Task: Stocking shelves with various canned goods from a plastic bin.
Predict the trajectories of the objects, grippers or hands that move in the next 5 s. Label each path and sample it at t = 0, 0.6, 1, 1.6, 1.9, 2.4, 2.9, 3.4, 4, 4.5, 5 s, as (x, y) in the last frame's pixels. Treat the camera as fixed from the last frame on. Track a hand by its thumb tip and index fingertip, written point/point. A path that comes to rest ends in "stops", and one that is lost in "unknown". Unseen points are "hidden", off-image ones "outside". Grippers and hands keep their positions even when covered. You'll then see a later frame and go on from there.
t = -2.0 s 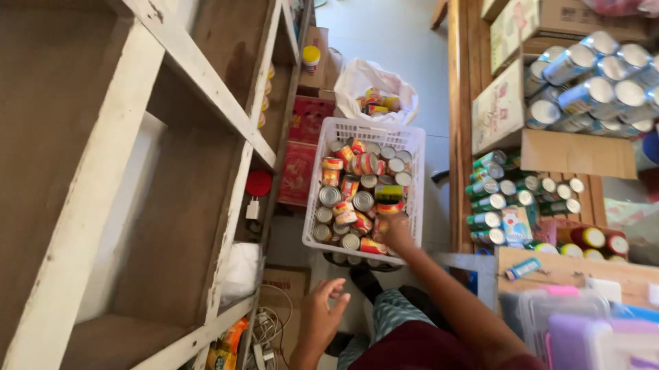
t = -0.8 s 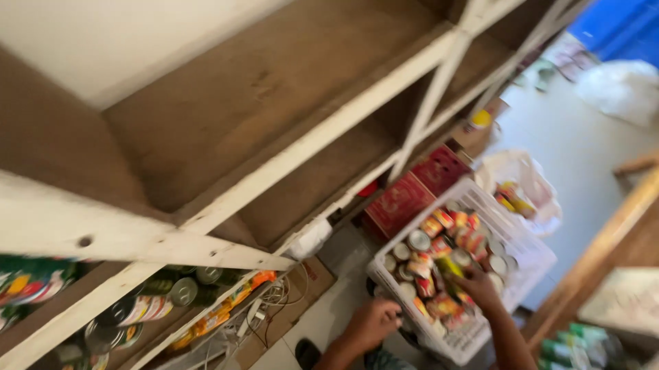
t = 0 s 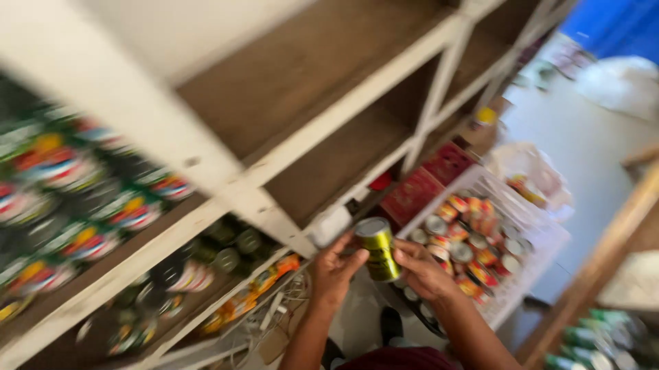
olive-green and yellow can: (378, 250) (285, 293) (231, 319) (200, 330) (201, 327) (211, 304) (209, 281) (208, 285) (211, 287) (214, 289) (216, 295)
left hand: (364, 254)/(357, 230) (272, 304)/(261, 282) (224, 337)/(208, 314) (200, 353)/(172, 322) (209, 346)/(192, 321) (225, 306)/(202, 294) (226, 283)/(199, 274) (225, 286)/(199, 277) (230, 288)/(200, 278) (234, 292)/(207, 282) (234, 299)/(206, 288)
right hand: (399, 253)/(377, 246) (298, 300)/(284, 284) (247, 326)/(235, 303) (223, 333)/(214, 298) (227, 328)/(219, 300) (243, 310)/(231, 293) (255, 305)/(249, 301) (256, 285)/(243, 266) (242, 261)/(251, 228) (258, 251)/(259, 233) (227, 290)/(236, 261)

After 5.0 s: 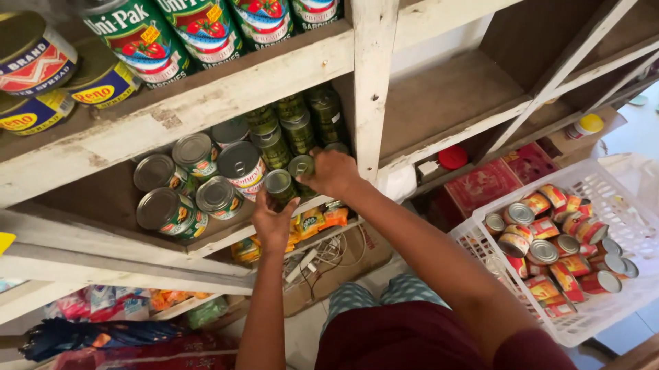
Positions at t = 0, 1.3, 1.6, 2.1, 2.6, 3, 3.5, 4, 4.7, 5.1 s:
olive-green and yellow can: (279, 189) (286, 185) (286, 185) (286, 185) (275, 191) (285, 188) (273, 175) (277, 173) (289, 164) (289, 164)
left hand: (297, 199)/(271, 180) (299, 216)/(266, 197) (329, 257)/(315, 242) (351, 232)/(327, 224) (296, 189)/(255, 181) (262, 203)/(272, 197) (277, 195)/(269, 182) (292, 188)/(278, 182) (248, 121)/(245, 113) (270, 186)/(251, 168)
right hand: (299, 179)/(313, 154) (347, 198)/(344, 189) (381, 252)/(382, 238) (436, 279)/(439, 264) (349, 243)/(340, 231) (278, 195)/(290, 170) (275, 186)/(270, 154) (280, 187)/(276, 161) (315, 192)/(310, 174) (362, 232)/(356, 216)

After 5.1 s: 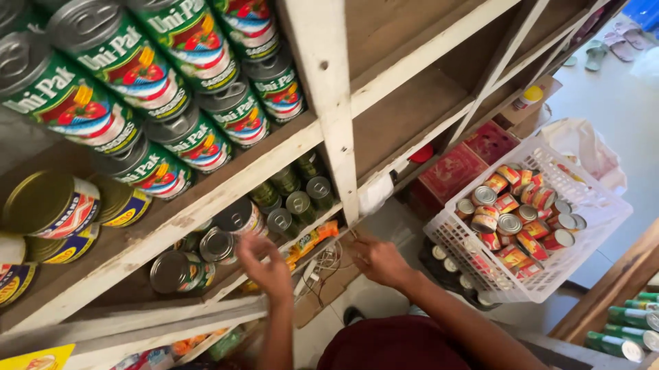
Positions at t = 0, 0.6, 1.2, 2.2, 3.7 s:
small red and orange can: hidden hidden (510, 233) (510, 233) (491, 233)
left hand: (269, 242)/(249, 232) (353, 249)/(354, 245) (423, 251)/(423, 248) (444, 242)/(442, 240) (451, 243)/(452, 240)
right hand: (357, 263)/(349, 250) (430, 243)/(427, 237) (587, 220)/(586, 215) (533, 194)/(537, 193) (509, 234)/(510, 217)

